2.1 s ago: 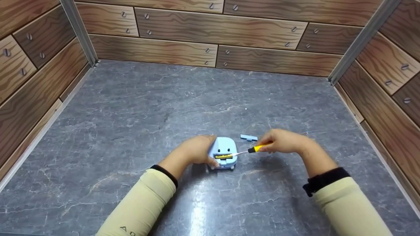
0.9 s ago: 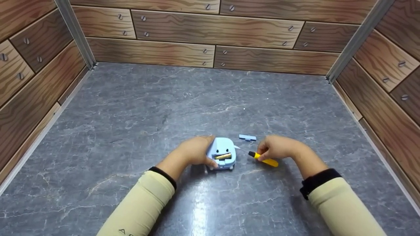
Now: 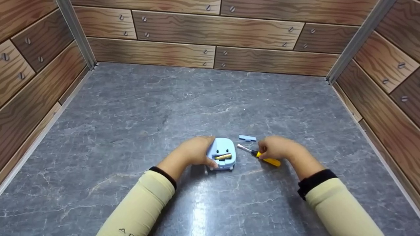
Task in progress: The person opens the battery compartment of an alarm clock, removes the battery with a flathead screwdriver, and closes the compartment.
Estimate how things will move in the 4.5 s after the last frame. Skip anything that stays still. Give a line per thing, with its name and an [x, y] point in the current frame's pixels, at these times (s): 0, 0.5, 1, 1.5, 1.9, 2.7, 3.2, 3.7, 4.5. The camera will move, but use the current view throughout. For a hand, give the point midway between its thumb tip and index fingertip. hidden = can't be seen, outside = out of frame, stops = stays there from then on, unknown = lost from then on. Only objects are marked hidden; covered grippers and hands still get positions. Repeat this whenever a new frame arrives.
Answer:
gold and black battery: [223, 157] [223, 157] [224, 156] [225, 155] [232, 140] [245, 128] [248, 131] stops
right hand: [266, 158] [239, 155] [235, 159] [236, 158] [242, 144] [254, 131] [258, 135] [257, 135] [256, 141]

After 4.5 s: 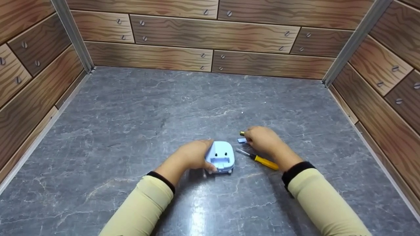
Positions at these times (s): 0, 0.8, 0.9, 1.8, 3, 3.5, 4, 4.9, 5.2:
light blue battery cover: [244, 140] [235, 144] [231, 148] [217, 162] stops
right hand: [254, 144] [242, 151] [240, 154] [231, 167] [230, 164] [229, 165] stops

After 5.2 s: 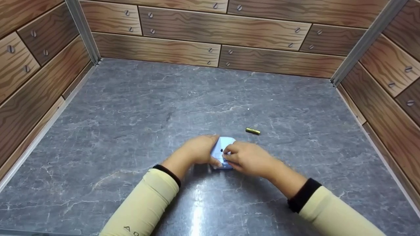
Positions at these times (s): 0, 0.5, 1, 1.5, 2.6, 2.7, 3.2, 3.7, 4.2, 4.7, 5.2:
light blue alarm clock: [224, 153] [224, 153] [221, 152] [224, 145] [227, 133] [228, 133] [231, 131] [232, 131] [231, 133] [231, 127] [231, 127]
left hand: [226, 151] [226, 152] [226, 152] [228, 147] [231, 136] [232, 136] [232, 132] [237, 135] [234, 135] [229, 131] [231, 130]
right hand: [232, 163] [232, 165] [224, 150] [228, 145] [234, 134] [234, 134] [237, 135] [239, 134] [234, 135] [239, 131] [242, 130]

